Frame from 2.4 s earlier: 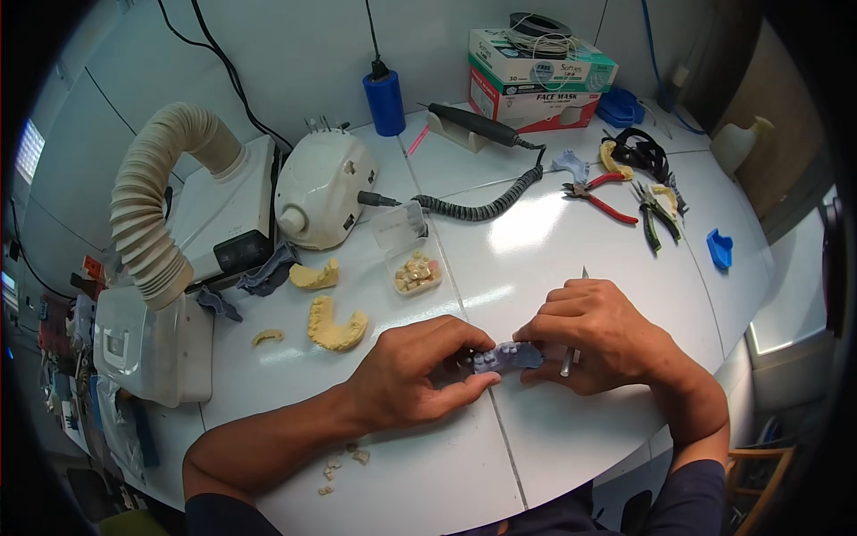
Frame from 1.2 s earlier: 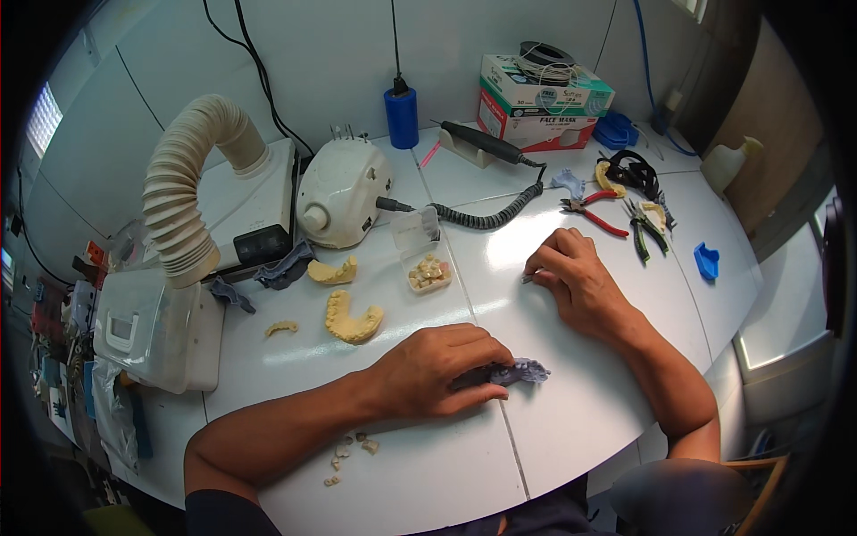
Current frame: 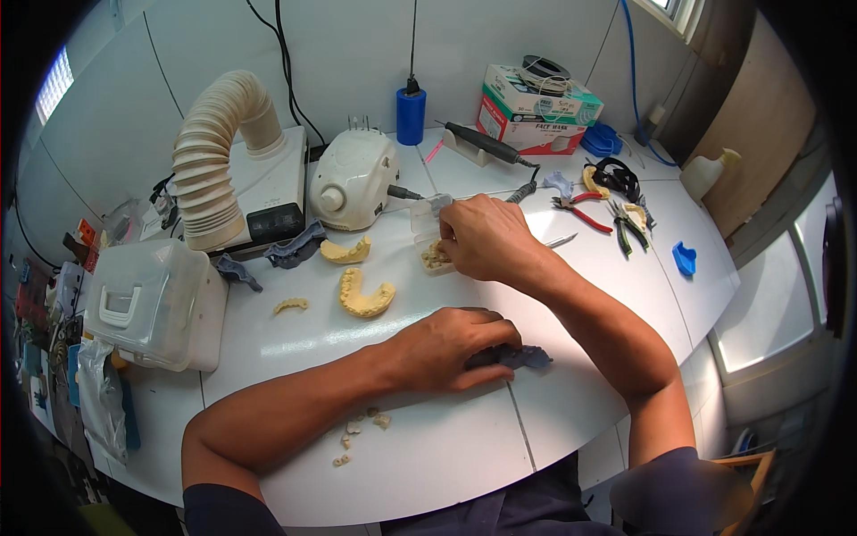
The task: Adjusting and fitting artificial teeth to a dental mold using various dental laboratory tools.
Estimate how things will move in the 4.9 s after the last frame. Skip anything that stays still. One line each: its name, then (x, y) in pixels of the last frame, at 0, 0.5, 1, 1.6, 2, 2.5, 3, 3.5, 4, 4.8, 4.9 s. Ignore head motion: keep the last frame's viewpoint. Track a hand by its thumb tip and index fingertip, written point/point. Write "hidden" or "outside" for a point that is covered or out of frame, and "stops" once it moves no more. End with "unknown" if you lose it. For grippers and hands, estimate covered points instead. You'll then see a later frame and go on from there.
purple-gray dental model with sockets: (513, 358) (516, 337) (501, 330) (496, 334) (493, 338) (494, 340) (496, 341) (503, 338) (501, 332) (493, 336) (494, 336)
small ivory artificial tooth: hidden (533, 283) (519, 325) (506, 324) (503, 327) (503, 327) (504, 327) (517, 323) (517, 317) (505, 329) (505, 328)
left hand: (505, 380)/(512, 352) (503, 359)/(505, 327) (499, 349)/(490, 309) (498, 357)/(484, 323) (493, 363)/(483, 327) stops
right hand: (456, 243)/(460, 241) (533, 288)/(542, 281) (519, 337)/(528, 317) (512, 334)/(518, 321) (510, 340)/(515, 328) (518, 338)/(515, 325) (520, 334)/(514, 321) (522, 323)/(515, 309) (524, 323)/(516, 305) (512, 338)/(512, 319) (513, 338)/(513, 319)

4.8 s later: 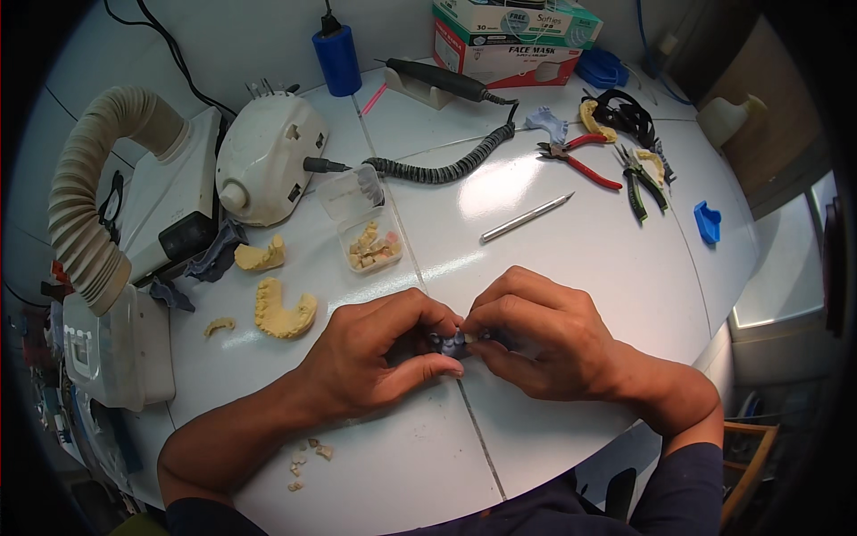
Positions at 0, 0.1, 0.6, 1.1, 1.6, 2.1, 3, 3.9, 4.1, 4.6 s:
purple-gray dental model with sockets: (455, 344) (456, 344) (455, 339) (452, 338) (461, 317) (442, 299) (442, 300) (454, 303) (455, 309) (463, 319)
small ivory artificial tooth: (469, 338) (468, 338) (468, 338) (466, 343) (510, 276) (509, 268) (496, 299) hidden hidden hidden
left hand: (452, 372)/(442, 333) (452, 373)/(442, 335) (453, 368)/(440, 333) (450, 366)/(436, 330) (437, 350)/(425, 321) (430, 331)/(417, 290) (430, 330)/(421, 285) (422, 322)/(419, 312) (420, 325)/(423, 321) (420, 342)/(434, 343)
right hand: (479, 347)/(476, 328) (480, 347)/(478, 328) (477, 346)/(477, 327) (478, 346)/(477, 327) (503, 287)/(514, 269) (505, 278)/(503, 253) (500, 312)/(477, 265) (511, 274)/(481, 267) (521, 275)/(484, 260) (516, 330)/(492, 290)

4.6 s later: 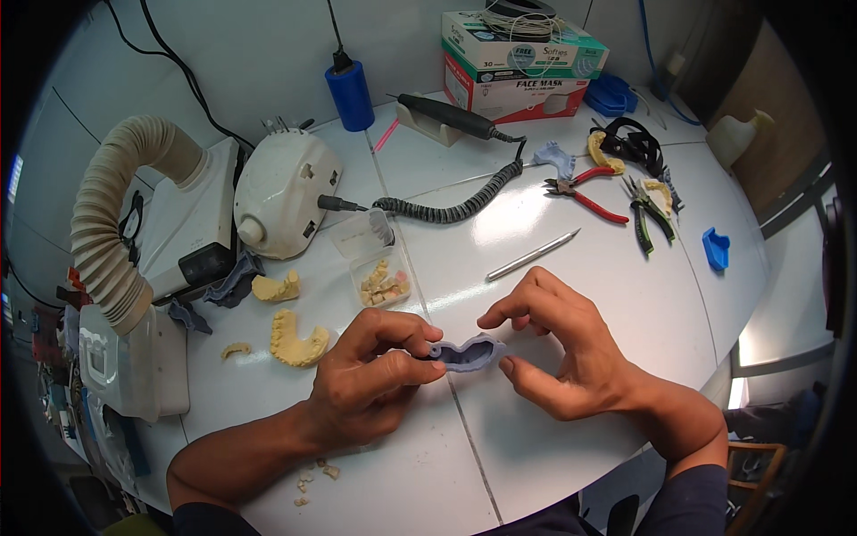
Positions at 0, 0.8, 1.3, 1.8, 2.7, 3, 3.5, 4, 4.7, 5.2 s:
purple-gray dental model with sockets: (467, 354) (469, 360) (467, 363) (467, 358) (464, 364) (465, 364) (463, 360) (466, 367) (465, 373) (482, 382)
purple-gray dental model with posts: (672, 192) (672, 192) (672, 192) (672, 192) (672, 192) (672, 192) (672, 192) (672, 192) (661, 183) (591, 285)
left hand: (426, 375)/(439, 377) (442, 387)/(442, 384) (446, 393)/(441, 385) (428, 381)/(451, 376) (429, 380)/(451, 380) (418, 376)/(446, 380) (434, 374)/(442, 357) (446, 396)/(452, 356) (443, 400)/(440, 356) (461, 404)/(468, 360)
right hand: (517, 366)/(495, 328) (499, 371)/(493, 358) (493, 373)/(494, 368) (493, 368)/(493, 357) (502, 372)/(495, 368) (493, 372)/(495, 360) (474, 394)/(474, 343) (481, 387)/(508, 358) (664, 201)/(670, 193) (621, 307)/(625, 288)

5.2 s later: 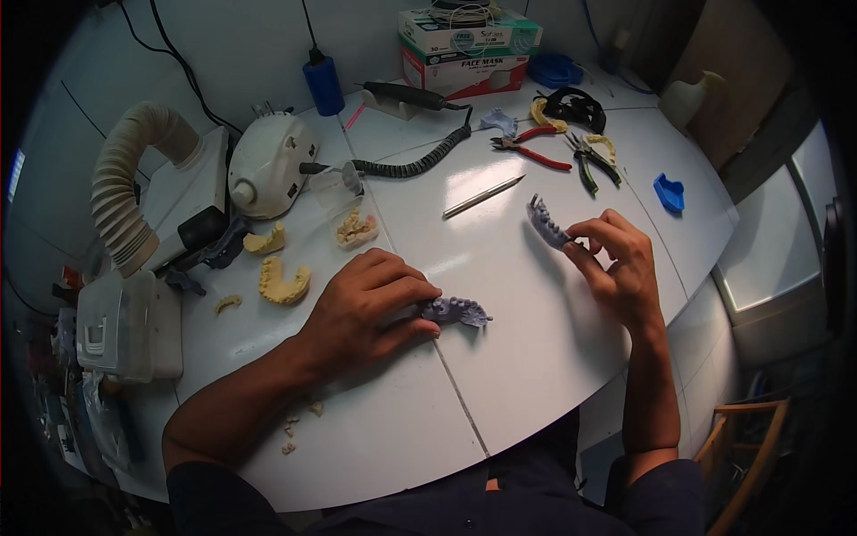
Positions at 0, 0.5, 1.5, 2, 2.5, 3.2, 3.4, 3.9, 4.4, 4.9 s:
purple-gray dental model with sockets: (453, 312) (476, 305) (482, 322) (505, 297) (492, 261) (505, 273) (502, 274) (496, 252) (488, 249) (483, 253)
purple-gray dental model with posts: (548, 225) (566, 247) (563, 244) (560, 250) (582, 251) (580, 289) (576, 293) (554, 207) (505, 216) (501, 235)
left hand: (436, 336)/(437, 291) (457, 323)/(456, 283) (457, 332)/(460, 304) (479, 302)/(484, 276) (485, 276)/(471, 251) (489, 296)/(473, 261) (489, 296)/(475, 259) (486, 268)/(475, 243) (480, 255)/(466, 211) (478, 265)/(472, 205)
right hand: (578, 241)/(580, 223) (580, 276)/(582, 262) (574, 269)/(578, 261) (570, 278)/(576, 270) (604, 253)/(599, 237) (610, 284)/(602, 253) (597, 301)/(582, 268) (553, 218)/(540, 184) (511, 238)/(503, 215) (512, 258)/(501, 223)

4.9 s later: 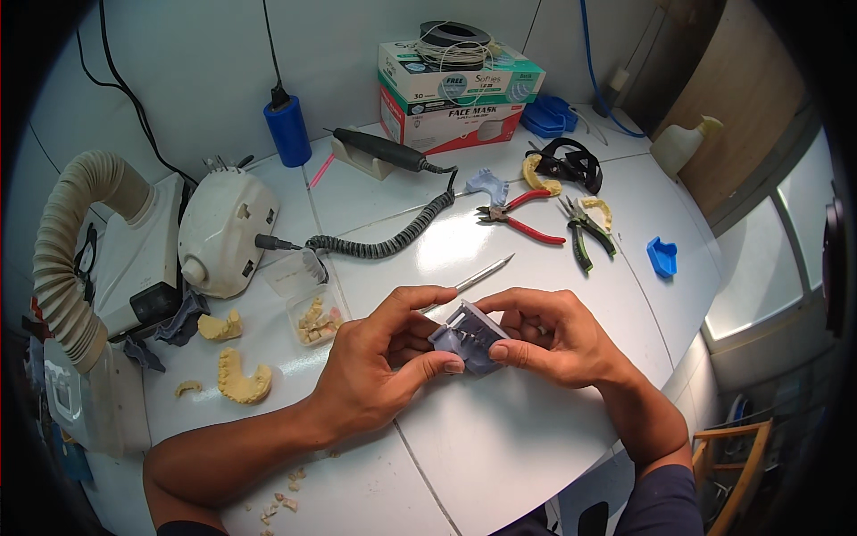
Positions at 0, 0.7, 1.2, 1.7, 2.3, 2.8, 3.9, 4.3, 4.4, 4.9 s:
left hand: (454, 364)/(448, 295) (452, 365)/(455, 292) (453, 367)/(463, 294) (455, 363)/(463, 294) (450, 360)/(457, 290) (446, 356)/(445, 278) (447, 357)/(445, 292) (448, 359)/(445, 313) (454, 364)/(450, 323) (465, 388)/(447, 341)
right hand: (491, 356)/(480, 310) (489, 358)/(475, 313) (489, 359)/(475, 315) (495, 348)/(493, 318) (497, 344)/(490, 318) (494, 350)/(497, 323) (497, 353)/(475, 309) (496, 352)/(478, 305) (497, 347)/(478, 302) (509, 345)/(478, 301)

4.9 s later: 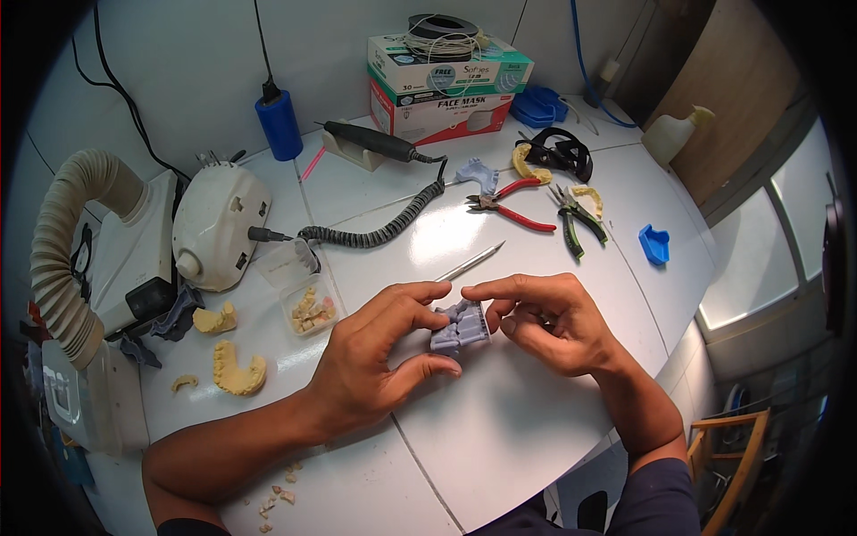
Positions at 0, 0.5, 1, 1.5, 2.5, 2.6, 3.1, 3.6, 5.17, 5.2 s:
purple-gray dental model with sockets: (447, 336) (447, 347) (441, 344) (441, 346) (429, 355) (431, 355) (439, 351) stops
purple-gray dental model with posts: (471, 322) (469, 328) (464, 328) (468, 303) (504, 260) (503, 259) (497, 258) (477, 281) (453, 305) (453, 305)
left hand: (459, 375)/(440, 328) (465, 399)/(447, 339) (463, 391)/(444, 305) (454, 381)/(438, 319) (449, 388)/(437, 335) (447, 386)/(438, 335) (433, 365)/(456, 331) (442, 374)/(459, 341) (450, 380)/(447, 345) (450, 380)/(448, 345)
right hand: (501, 331)/(470, 288) (485, 356)/(459, 301) (484, 360)/(455, 293) (494, 316)/(463, 278) (546, 270)/(495, 231) (546, 264)/(495, 229) (543, 256)/(496, 227) (514, 300)/(479, 251) (487, 323)/(456, 274) (487, 325)/(455, 276)

